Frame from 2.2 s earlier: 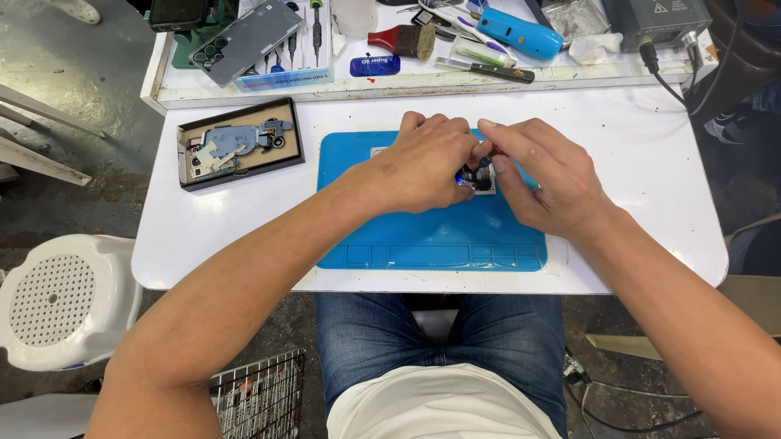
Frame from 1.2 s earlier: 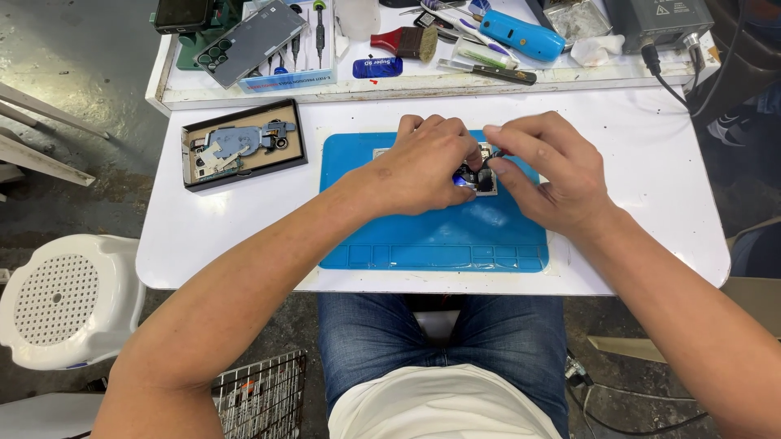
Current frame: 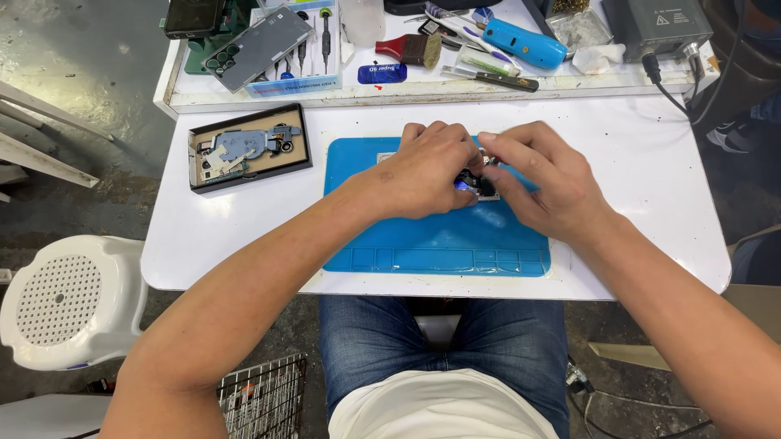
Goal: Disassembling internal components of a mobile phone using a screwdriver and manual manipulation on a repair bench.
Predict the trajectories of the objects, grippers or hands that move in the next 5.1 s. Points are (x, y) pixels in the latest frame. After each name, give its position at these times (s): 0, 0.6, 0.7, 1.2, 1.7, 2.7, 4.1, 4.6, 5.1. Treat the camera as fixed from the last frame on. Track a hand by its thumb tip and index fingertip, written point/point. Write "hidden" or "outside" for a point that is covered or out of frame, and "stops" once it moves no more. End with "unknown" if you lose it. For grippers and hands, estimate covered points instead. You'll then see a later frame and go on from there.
red-capped precision screwdriver: (491, 160) (496, 156) (494, 160) (534, 127) (555, 114) (560, 110) (505, 152) (489, 171) (492, 165)
left hand: (469, 199)/(473, 175) (469, 198)/(471, 175) (471, 198)/(472, 174) (474, 170)/(477, 177) (481, 158)/(468, 172) (481, 154)/(463, 166) (456, 151)/(461, 145) (400, 83)/(405, 115) (417, 93)/(429, 106)
right hand: (494, 167)/(482, 132) (501, 162)/(492, 117) (490, 172)/(485, 124) (524, 136)/(559, 74) (544, 119)/(586, 57) (546, 117)/(586, 54) (498, 164)/(503, 103) (494, 166)/(480, 135) (501, 156)/(484, 129)

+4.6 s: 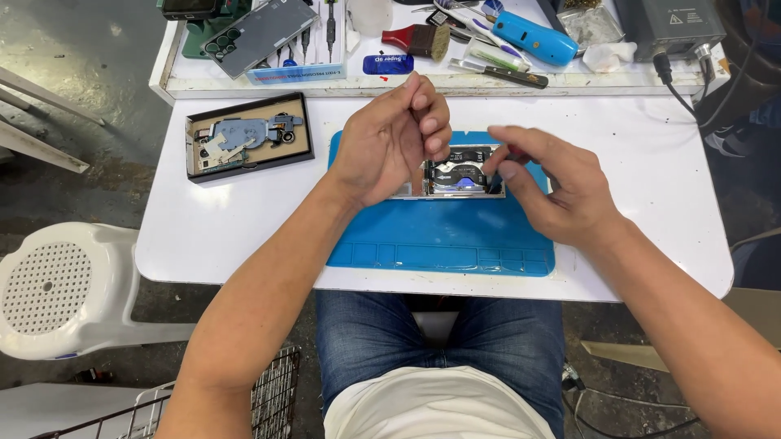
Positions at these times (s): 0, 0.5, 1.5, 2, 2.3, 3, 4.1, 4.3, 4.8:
red-capped precision screwdriver: (500, 171) (504, 165) (507, 154) (514, 160) (518, 159) (516, 166) (535, 157) (542, 153) (531, 154)
left hand: (414, 76)/(417, 110) (429, 87)/(440, 102) (512, 189)/(501, 169) (496, 198)/(484, 175) (492, 195)/(488, 180) (487, 207)/(485, 188) (498, 213)/(493, 197) (497, 195)/(493, 194) (487, 187)/(485, 187)
right hand: (505, 166)/(493, 133) (512, 156)/(497, 127) (505, 163)/(491, 129) (518, 164)/(512, 113) (508, 169)/(518, 113) (523, 172)/(527, 117) (518, 160)/(558, 102) (522, 158)/(566, 97) (514, 161)/(539, 107)

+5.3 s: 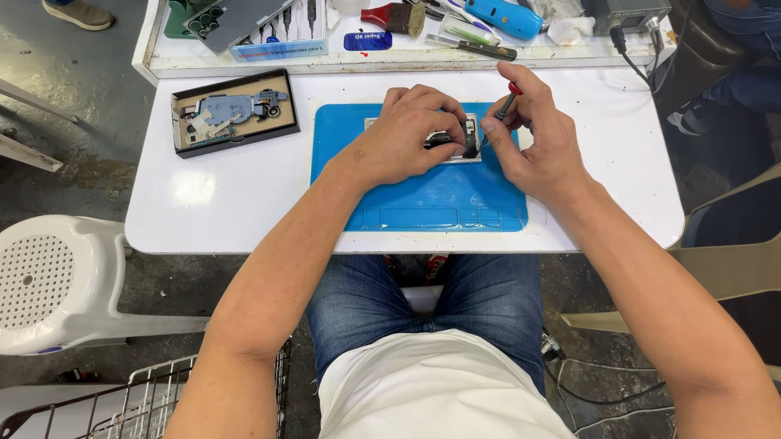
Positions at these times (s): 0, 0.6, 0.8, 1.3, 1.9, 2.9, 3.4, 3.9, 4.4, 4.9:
red-capped precision screwdriver: (500, 113) (492, 123) (490, 122) (488, 128) (502, 101) (495, 118) (503, 106) (546, 78) (499, 65) (471, 77)
left hand: (463, 150)/(461, 152) (462, 152)/(455, 150) (461, 152)/(455, 149) (461, 152)/(455, 150) (466, 149)/(461, 147) (464, 154)/(462, 150) (468, 154)/(468, 150) (452, 125)/(447, 125) (247, 91)/(256, 86) (449, 156)/(446, 102)
right hand: (486, 121)/(504, 68) (487, 128)/(481, 84) (487, 127)/(481, 87) (494, 120)/(482, 88) (493, 117)/(485, 76) (501, 114)/(487, 75) (490, 119)/(510, 60) (535, 85)/(591, 25) (501, 89)/(508, 78) (487, 75)/(476, 74)

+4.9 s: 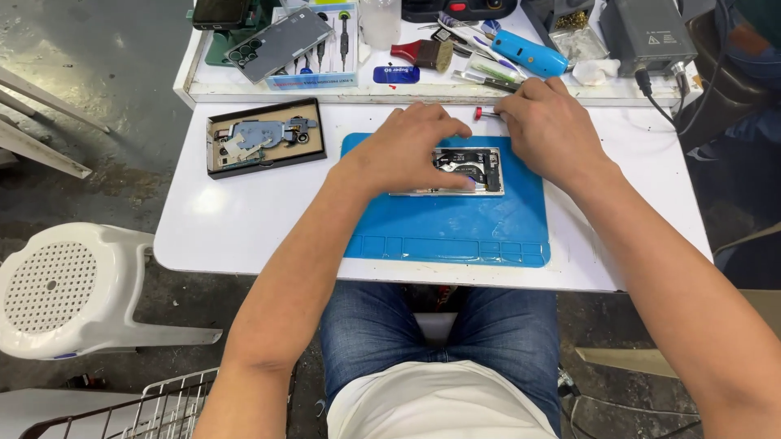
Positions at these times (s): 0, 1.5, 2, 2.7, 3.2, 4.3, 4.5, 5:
small circuit board: (492, 171) hidden hidden (515, 154) (485, 142) (477, 131) (476, 132) (475, 123)
left hand: (471, 189)/(470, 136) (474, 197)/(457, 145) (474, 200)/(460, 145) (471, 201)/(469, 146) (475, 154)/(485, 133) (469, 138)/(476, 123) (468, 140)/(475, 123) (469, 125)/(479, 106)
right hand: (510, 111)/(498, 109) (466, 164)/(475, 149) (470, 161)/(479, 151) (510, 149)/(499, 143) (493, 145)/(491, 134) (491, 131)/(486, 124) (492, 131)/(487, 122) (503, 109)/(482, 114)

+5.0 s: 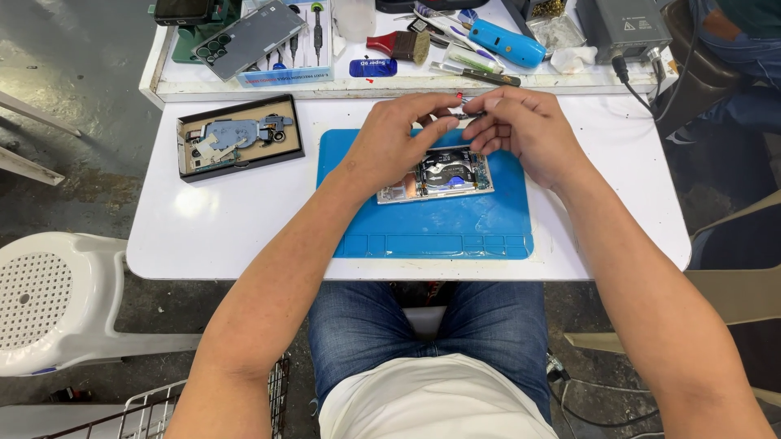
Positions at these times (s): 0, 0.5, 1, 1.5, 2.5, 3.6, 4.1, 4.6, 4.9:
red-capped precision screwdriver: (471, 101) (471, 101) (471, 101) (471, 101) (471, 101) (471, 101) (471, 101) (488, 109) (482, 111)
small circuit board: (458, 117) (428, 132) (429, 136) (429, 135) (428, 133) (394, 126) (397, 129) hidden hidden
left hand: (452, 119)/(461, 100) (421, 135)/(427, 123) (408, 142)/(424, 125) (415, 135)/(415, 127) (411, 140)/(421, 125) (375, 135)/(383, 119) (420, 137)/(425, 132) (451, 167)/(453, 156) (452, 165)/(451, 157)
right hand: (485, 102)/(464, 108) (473, 138)/(467, 131) (457, 141)/(464, 144) (357, 98)/(358, 100) (471, 94)/(468, 91) (480, 119)/(473, 117) (484, 143)/(477, 140) (482, 113)/(480, 98) (486, 111)/(485, 99)

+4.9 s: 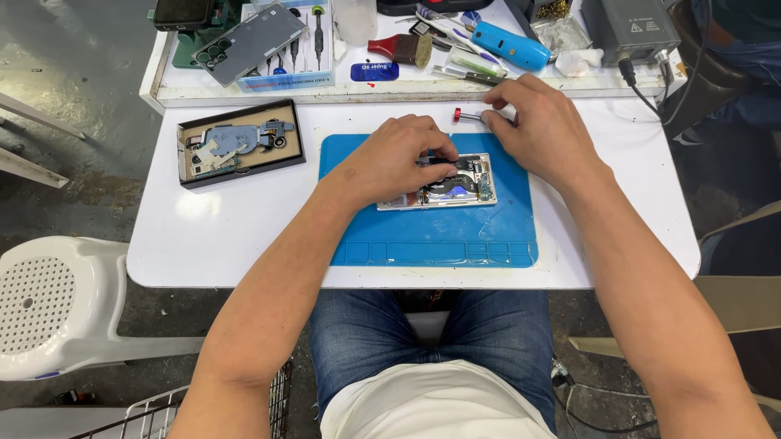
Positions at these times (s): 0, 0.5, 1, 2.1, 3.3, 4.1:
black-handled pry blade: (476, 76) (474, 78) (525, 161) (522, 175) stops
black flex cable: (439, 160) (439, 161) (443, 159) (441, 159) (440, 159) (374, 115)
left hand: (454, 172)/(454, 164) (456, 171)/(463, 151) (459, 170)/(460, 161) (457, 174)/(458, 161) (455, 171)/(458, 159) (384, 118)/(380, 114)
right hand: (489, 116)/(488, 104) (481, 79)/(485, 74) (531, 170)/(530, 152) (532, 173)/(528, 167) stops

